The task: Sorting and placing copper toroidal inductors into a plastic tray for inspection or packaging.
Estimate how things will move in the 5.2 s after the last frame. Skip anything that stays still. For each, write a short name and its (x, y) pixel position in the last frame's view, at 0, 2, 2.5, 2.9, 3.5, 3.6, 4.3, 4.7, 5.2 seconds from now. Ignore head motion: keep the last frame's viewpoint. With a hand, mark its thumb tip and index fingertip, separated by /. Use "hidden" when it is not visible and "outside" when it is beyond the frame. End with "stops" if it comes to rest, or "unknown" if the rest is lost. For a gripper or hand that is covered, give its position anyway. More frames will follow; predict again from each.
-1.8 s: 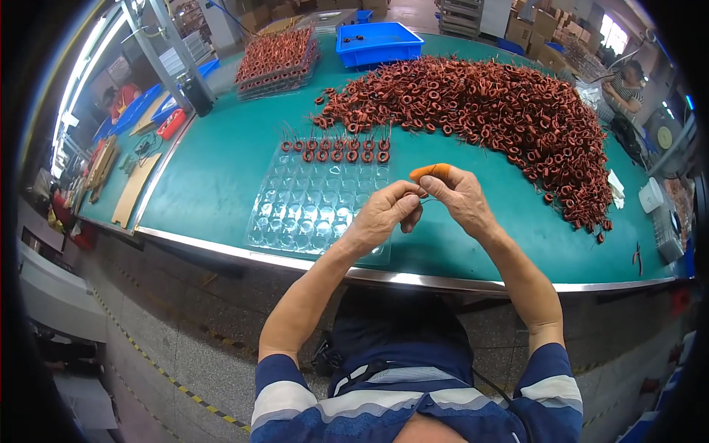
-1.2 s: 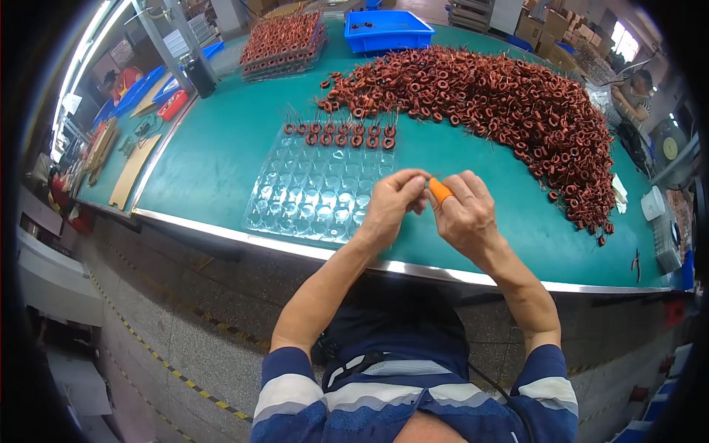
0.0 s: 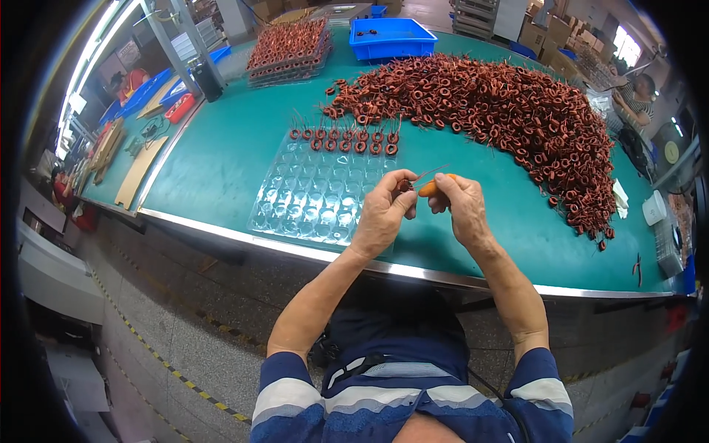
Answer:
copper toroidal inductor: (405, 187) (404, 204) (394, 201) (397, 204) (408, 201) (411, 207) (409, 202) (413, 207) (405, 208)
left hand: (413, 192)/(415, 180) (415, 204)/(411, 198) (403, 198)/(404, 196) (403, 200)/(403, 198) (412, 208)/(408, 197) (413, 215)/(410, 203) (411, 208)/(410, 199) (410, 208)/(412, 209) (406, 207)/(408, 206)
right hand: (439, 177)/(424, 191) (422, 192)/(422, 194) (433, 181)/(427, 179) (422, 191)/(421, 192) (423, 191)/(419, 206) (424, 190)/(418, 204) (424, 193)/(423, 201) (421, 196)/(413, 188) (421, 187)/(414, 187)

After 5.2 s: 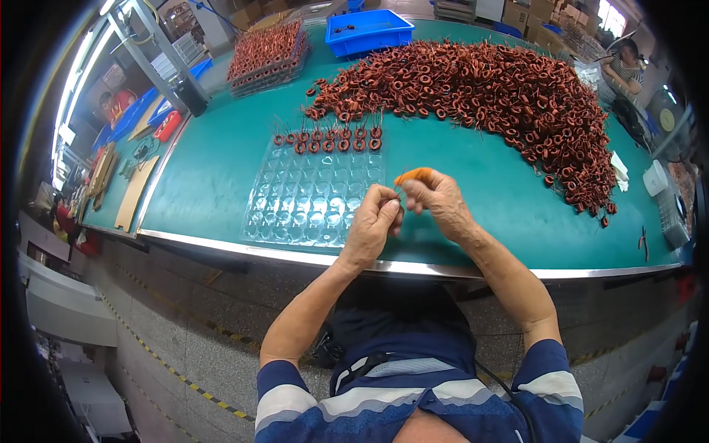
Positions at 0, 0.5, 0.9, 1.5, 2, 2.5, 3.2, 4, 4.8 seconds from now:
copper toroidal inductor: (392, 204) (289, 160) (289, 150) stops
copper toroidal inductor: hidden hidden hidden hidden (436, 170) (425, 189) (424, 178) (405, 166) (415, 173)
left hand: (395, 202)/(397, 201) (288, 153)/(287, 151) (290, 143)/(288, 142) (321, 156)/(319, 148) (426, 166)/(433, 165) (428, 178)/(439, 188) (432, 186)/(431, 169) (412, 164)/(415, 161) (426, 176)/(425, 169)
right hand: (408, 180)/(402, 181) (497, 149)/(502, 136) (504, 147)/(507, 134) (480, 143)/(484, 132) (442, 155)/(447, 140) (434, 178)/(430, 162) (434, 163)/(425, 164) (439, 157)/(433, 160) (443, 156)/(438, 167)

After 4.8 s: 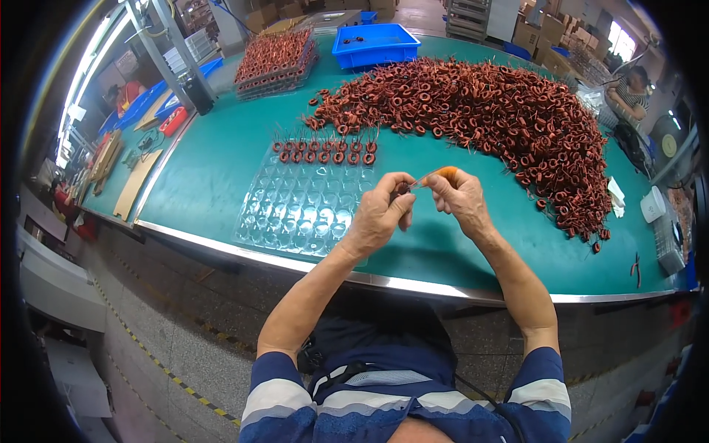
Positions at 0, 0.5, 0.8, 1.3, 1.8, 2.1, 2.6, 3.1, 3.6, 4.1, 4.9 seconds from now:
copper toroidal inductor: (402, 189) (395, 194) (389, 188) (413, 199) (405, 199) (407, 198) (401, 204) (393, 212) (270, 165) (266, 157) (271, 158)
left hand: (412, 193)/(413, 186) (404, 196)/(409, 194) (397, 186)/(403, 186) (414, 208)/(411, 193) (411, 205)/(411, 198) (404, 195)/(413, 190) (401, 198)/(409, 204) (401, 210)/(403, 213) (282, 159)/(283, 157) (273, 151)/(272, 149) (341, 155)/(343, 149)
right hand: (431, 175)/(426, 185) (423, 185)/(420, 188) (439, 168)/(435, 176) (424, 184)/(420, 203) (421, 189)/(421, 202) (413, 191)/(406, 185) (423, 181)/(410, 189) (416, 193)/(409, 200) (490, 165)/(498, 151) (510, 168)/(508, 162) (468, 170)/(476, 159)

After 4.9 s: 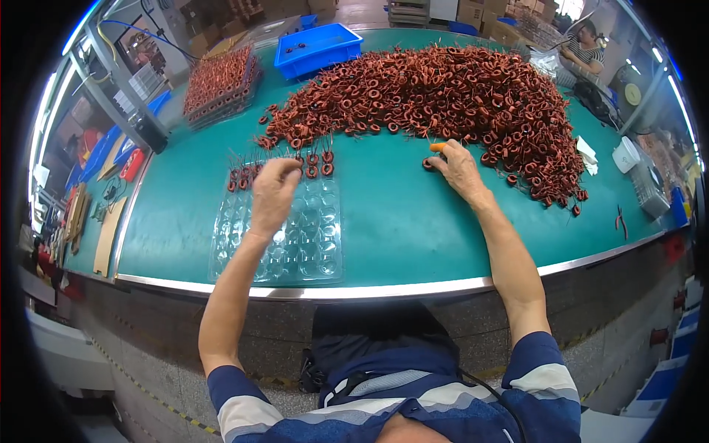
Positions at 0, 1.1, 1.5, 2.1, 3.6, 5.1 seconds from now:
copper toroidal inductor: (428, 164) (385, 179) (377, 173) (368, 175) (367, 183) (376, 193)
left hand: (298, 171)/(298, 165) (399, 187)/(393, 171) (388, 172)/(385, 161) (380, 172)/(381, 170) (375, 183)/(378, 181) (376, 188)/(379, 181)
right hand: (430, 159)/(436, 147) (398, 169)/(389, 176) (396, 175)/(402, 174) (400, 163)/(392, 165) (391, 177)/(388, 180) (387, 181)/(379, 178)

